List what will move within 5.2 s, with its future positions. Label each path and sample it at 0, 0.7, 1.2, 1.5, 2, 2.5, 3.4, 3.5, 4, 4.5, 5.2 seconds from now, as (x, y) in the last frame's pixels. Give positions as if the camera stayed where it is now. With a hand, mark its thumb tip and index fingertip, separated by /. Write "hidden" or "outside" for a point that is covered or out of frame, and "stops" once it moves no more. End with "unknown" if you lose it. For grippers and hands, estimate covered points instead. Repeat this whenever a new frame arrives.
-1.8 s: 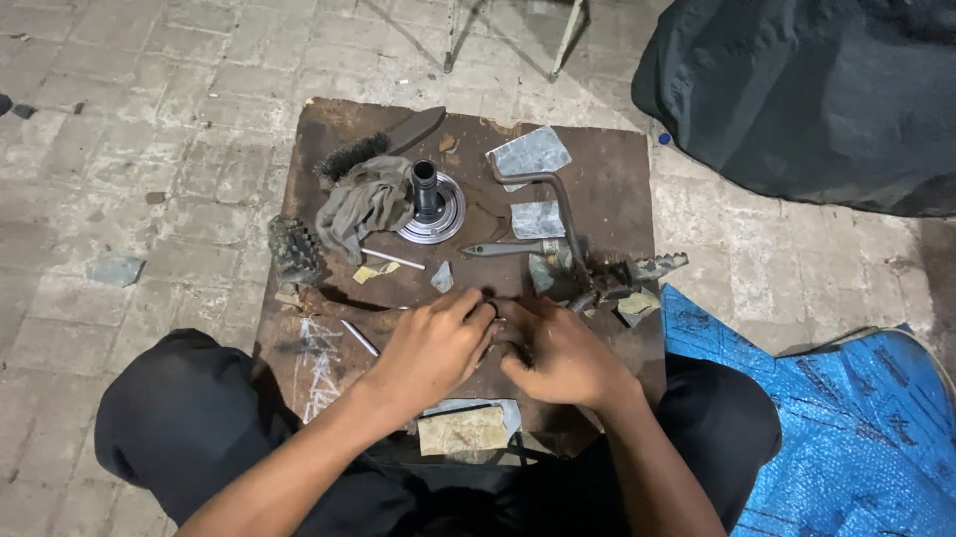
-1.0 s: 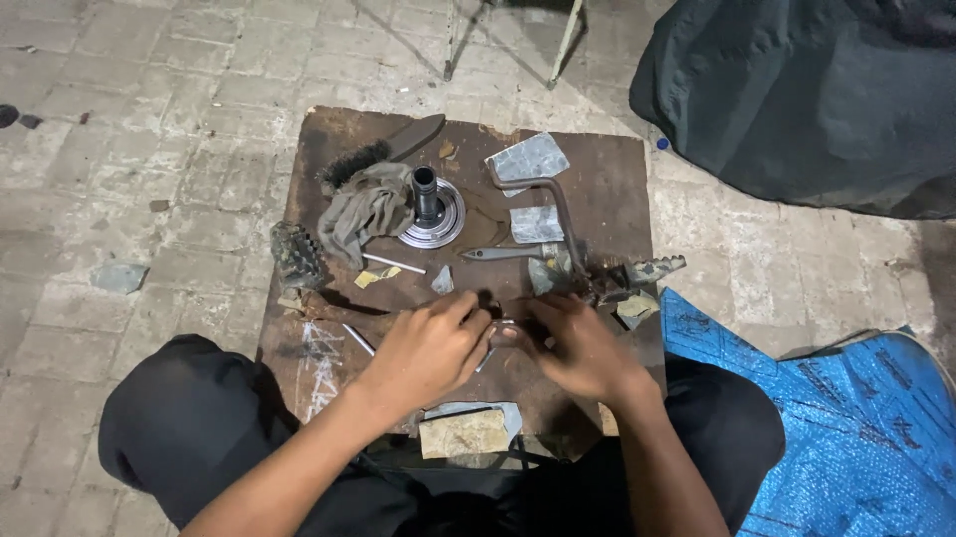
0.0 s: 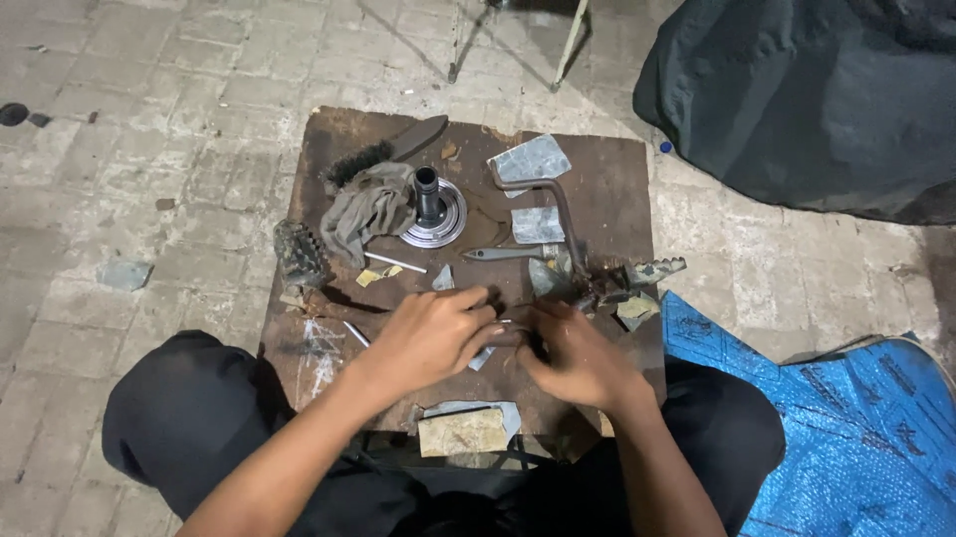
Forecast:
left hand: (486, 324)/(485, 321) (487, 326)/(484, 314) (493, 326)/(488, 321) (495, 324)/(489, 318) (483, 324)/(485, 316) (485, 325)/(484, 315) (511, 325)/(503, 302) (516, 323)/(518, 311) (519, 320)/(513, 316) stops
right hand: (518, 345)/(521, 341) (518, 351)/(525, 345) (516, 344)/(517, 344) (517, 346)/(517, 341) (520, 343)/(516, 335) (516, 345)/(515, 336) (547, 347)/(537, 324) (540, 348)/(526, 329) stops

